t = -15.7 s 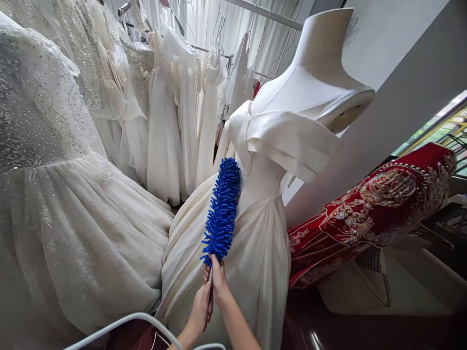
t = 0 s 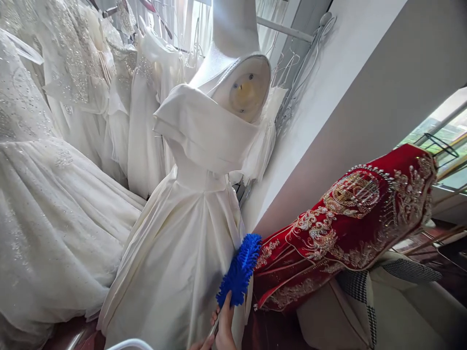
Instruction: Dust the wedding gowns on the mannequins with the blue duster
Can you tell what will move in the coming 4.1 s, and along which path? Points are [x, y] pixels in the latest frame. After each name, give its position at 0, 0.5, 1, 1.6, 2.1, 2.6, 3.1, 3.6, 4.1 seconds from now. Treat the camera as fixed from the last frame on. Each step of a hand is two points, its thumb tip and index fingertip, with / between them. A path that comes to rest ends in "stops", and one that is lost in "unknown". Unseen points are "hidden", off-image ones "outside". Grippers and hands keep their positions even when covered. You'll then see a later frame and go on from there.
blue chenille duster: hidden [221, 242] [209, 231] [205, 259] [197, 279] [198, 261] [166, 267] [167, 232] [141, 314]

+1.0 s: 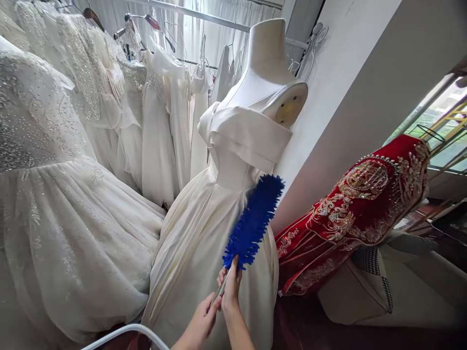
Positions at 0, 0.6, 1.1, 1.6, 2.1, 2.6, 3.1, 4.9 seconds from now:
blue chenille duster: [252, 226] [256, 249] [246, 268] [249, 251] [219, 261] [217, 231] [211, 301] [183, 231]
left hand: [220, 297]/[219, 308] [213, 311]/[210, 328] [208, 328]/[202, 344] unknown
right hand: [236, 257]/[228, 269] [236, 273]/[226, 285] [232, 290]/[221, 305] [226, 276]/[218, 287] [193, 278]/[179, 290] [187, 255]/[178, 264] [191, 309]/[177, 321] [145, 249]/[135, 259]

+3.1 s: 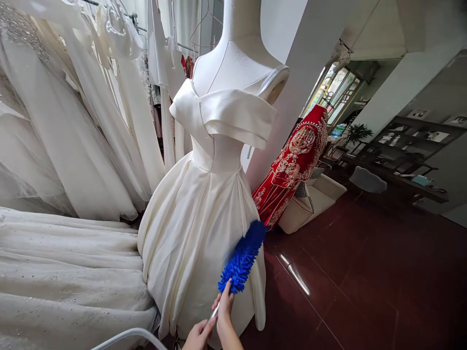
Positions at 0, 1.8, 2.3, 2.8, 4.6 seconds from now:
blue chenille duster: [242, 261] [197, 226] [156, 218] [161, 227] [142, 234]
left hand: [215, 313]/[213, 330] [150, 296]/[157, 308] [112, 305]/[124, 314] [127, 306]/[136, 313] [143, 282]/[147, 282]
right hand: [231, 275]/[223, 289] [172, 259]/[162, 273] [126, 265]/[119, 280] [145, 253]/[133, 275] [148, 247]/[147, 256]

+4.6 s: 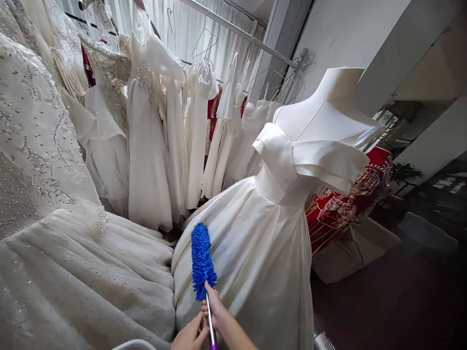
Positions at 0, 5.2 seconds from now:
blue chenille duster: [203, 263] [202, 230]
left hand: [211, 325]/[211, 325] [206, 285]/[211, 299]

